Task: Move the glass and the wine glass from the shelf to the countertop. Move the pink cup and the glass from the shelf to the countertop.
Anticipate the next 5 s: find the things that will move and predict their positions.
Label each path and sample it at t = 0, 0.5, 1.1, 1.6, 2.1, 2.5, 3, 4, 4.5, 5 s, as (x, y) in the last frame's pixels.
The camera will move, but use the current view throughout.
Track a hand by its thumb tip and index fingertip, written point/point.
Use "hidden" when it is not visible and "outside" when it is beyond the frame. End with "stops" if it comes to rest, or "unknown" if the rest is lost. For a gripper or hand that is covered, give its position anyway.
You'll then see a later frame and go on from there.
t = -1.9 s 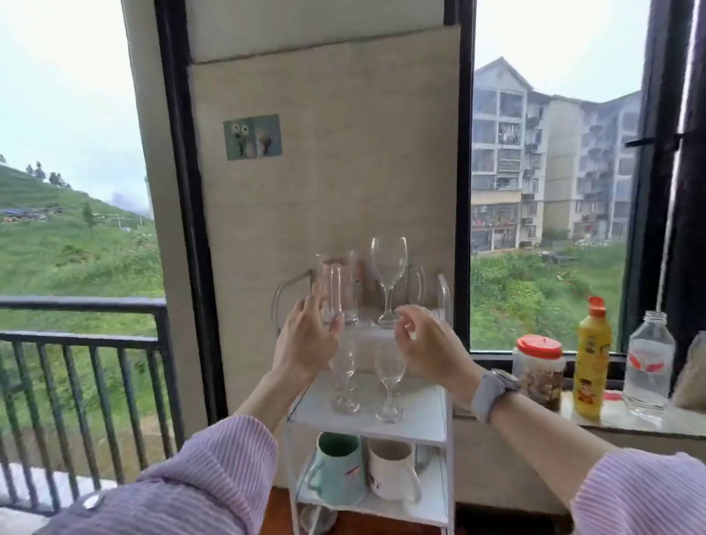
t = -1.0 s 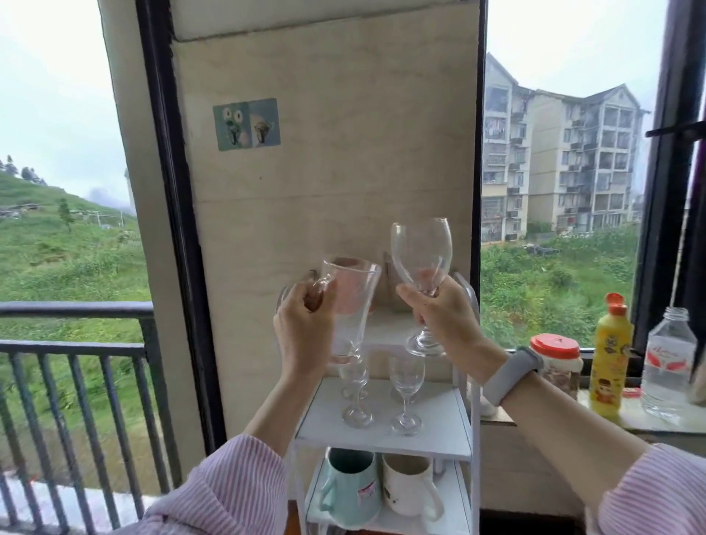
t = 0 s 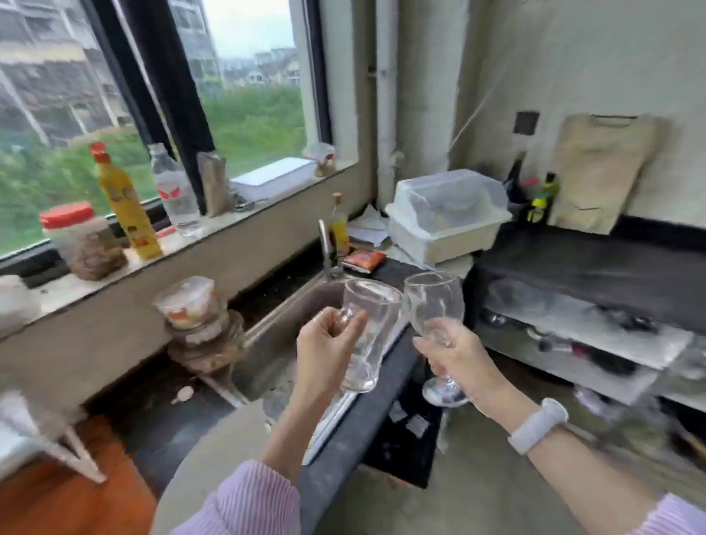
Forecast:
tall flared glass mug: (367, 334) outside outside outside (704, 193) (694, 193) (684, 200) (697, 185) hidden hidden
large wine glass: (437, 325) outside outside outside outside outside outside hidden hidden hidden
left hand: (355, 312)/(329, 341) (654, 257)/(625, 274) (698, 210)/(685, 221) (690, 221)/(680, 229) (680, 216)/(682, 220) (673, 219)/(675, 221) (667, 229)/(664, 228) (542, 213)/(530, 209) (457, 415)/(431, 415) outside
right hand: (402, 340)/(408, 330) (689, 299)/outside outside outside (702, 231)/outside (698, 231)/outside (694, 229)/outside (572, 207)/(559, 205) (465, 321)/(442, 325) (147, 430)/(122, 439)

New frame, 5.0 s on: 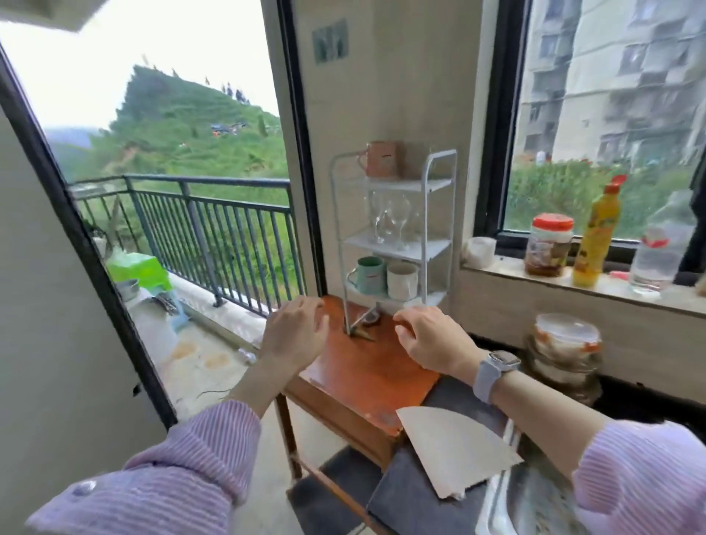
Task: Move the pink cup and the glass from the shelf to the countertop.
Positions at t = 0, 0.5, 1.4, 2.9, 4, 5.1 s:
pink cup: (382, 160) (382, 160) (375, 159) (390, 195) hidden hidden
faceted glass mug: (415, 162) (415, 162) (413, 155) (413, 206) hidden hidden
left hand: (324, 318)/(321, 306) (337, 174)/(336, 168) (372, 152)/(367, 158) (396, 204)/(382, 209) unknown
right hand: (401, 330)/(398, 326) (377, 195)/(379, 196) (410, 152)/(413, 163) (423, 213)/(429, 233) unknown

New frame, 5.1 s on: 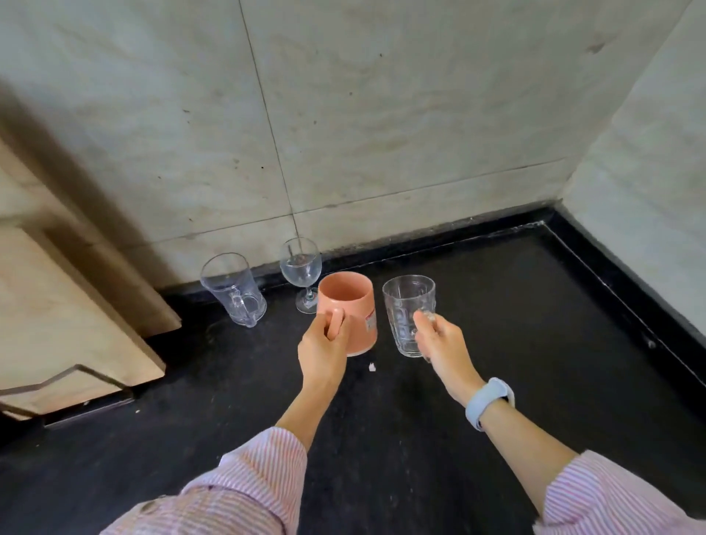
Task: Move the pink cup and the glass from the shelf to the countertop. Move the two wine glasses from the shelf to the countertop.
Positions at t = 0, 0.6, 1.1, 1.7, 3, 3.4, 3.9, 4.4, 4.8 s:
pink cup: (347, 312) (353, 268) (358, 272) stops
faceted glass mug: (410, 315) (400, 261) stops
left hand: (345, 317)/(341, 331) (360, 285)/(354, 294) (369, 298)/(365, 289) (323, 312)/(313, 295) unknown
right hand: (415, 313)/(417, 336) (403, 272)/(398, 282) (396, 281)/(396, 284) (367, 302)/(365, 284) unknown

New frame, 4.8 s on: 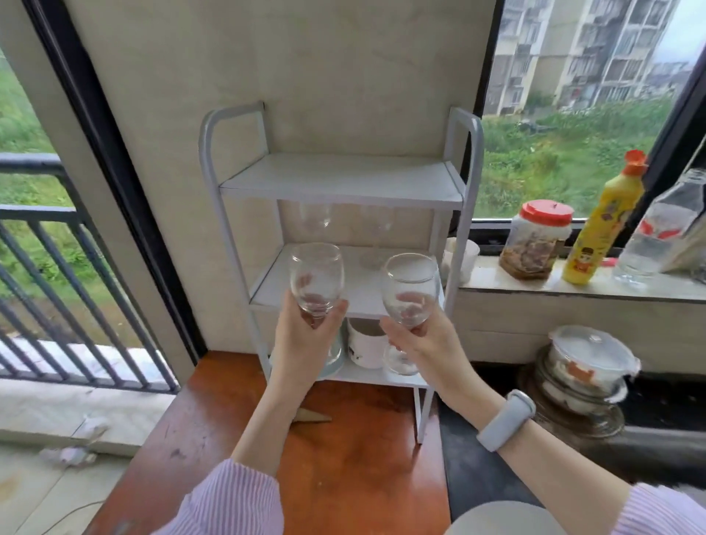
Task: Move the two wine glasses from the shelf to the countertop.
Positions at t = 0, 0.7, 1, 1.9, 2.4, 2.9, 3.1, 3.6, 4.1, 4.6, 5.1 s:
small wine glass: (317, 292) outside hidden hidden hidden hidden hidden hidden hidden hidden hidden
small wine glass: (409, 303) outside hidden hidden hidden hidden hidden hidden hidden hidden hidden
left hand: (346, 301)/(320, 278) outside unknown
right hand: (379, 320)/(393, 298) outside unknown

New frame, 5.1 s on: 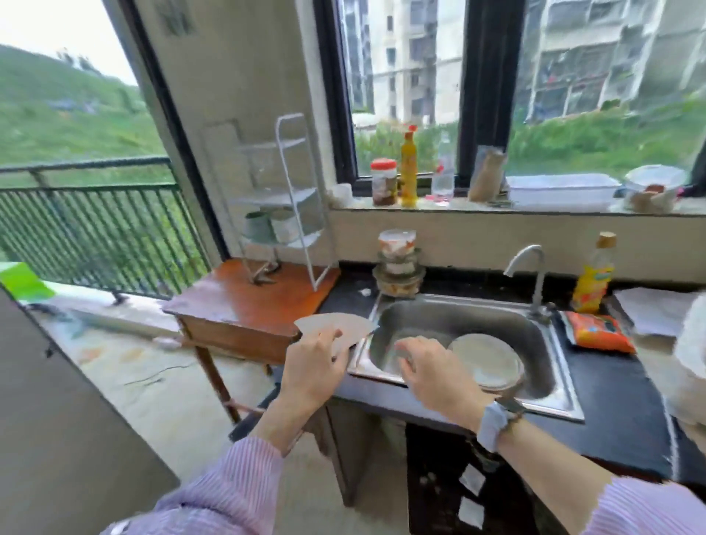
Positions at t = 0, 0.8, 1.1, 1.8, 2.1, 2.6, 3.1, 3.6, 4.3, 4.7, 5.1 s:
small wine glass: hidden (261, 173) (261, 173) (261, 173) (259, 173) (237, 181) (311, 238) (496, 383) hidden hidden hidden
small wine glass: hidden (284, 173) (284, 173) (284, 173) (282, 172) (262, 181) (332, 252) (522, 484) hidden hidden hidden
left hand: (347, 345)/(342, 328) (221, 213)/(217, 210) (234, 201)/(229, 195) (263, 179)/(254, 169) (264, 175)/(260, 170) (248, 184)/(247, 179) (326, 255)/(325, 243) (512, 430)/(536, 411) unknown
right hand: (406, 357)/(399, 343) (257, 219)/(257, 211) (253, 203)/(256, 193) (276, 184)/(287, 178) (277, 179)/(285, 175) (259, 190)/(267, 184) (332, 266)/(345, 260) (522, 481)/(555, 503) unknown

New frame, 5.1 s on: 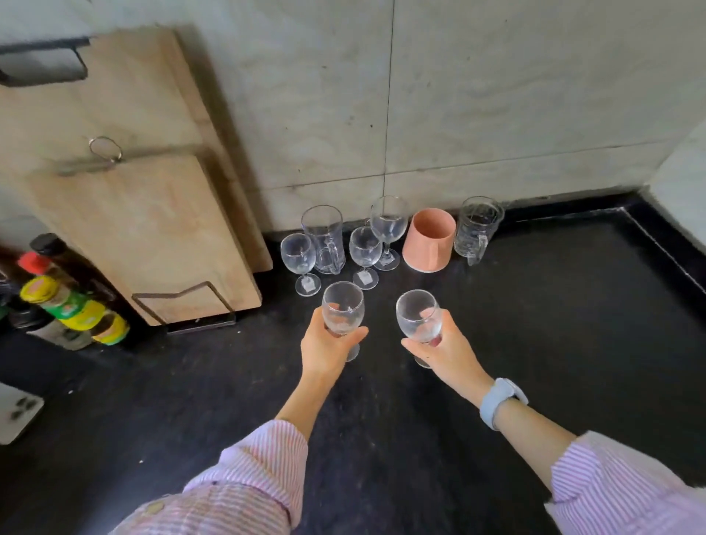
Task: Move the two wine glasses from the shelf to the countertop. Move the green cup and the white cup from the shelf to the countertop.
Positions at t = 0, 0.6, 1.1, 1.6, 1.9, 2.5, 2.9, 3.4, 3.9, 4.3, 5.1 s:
small wine glass: (343, 315) (338, 265) (339, 264) (319, 301) hidden hidden hidden hidden hidden hidden hidden
small wine glass: (419, 323) (406, 257) (404, 256) (391, 296) hidden hidden hidden hidden hidden hidden hidden
left hand: (366, 329)/(345, 311) (354, 281)/(330, 272) (349, 303)/(327, 283) (107, 511)/(79, 474) unknown
right hand: (402, 340)/(417, 314) (385, 273)/(402, 255) (392, 286)/(402, 279) (173, 470)/(167, 440) unknown

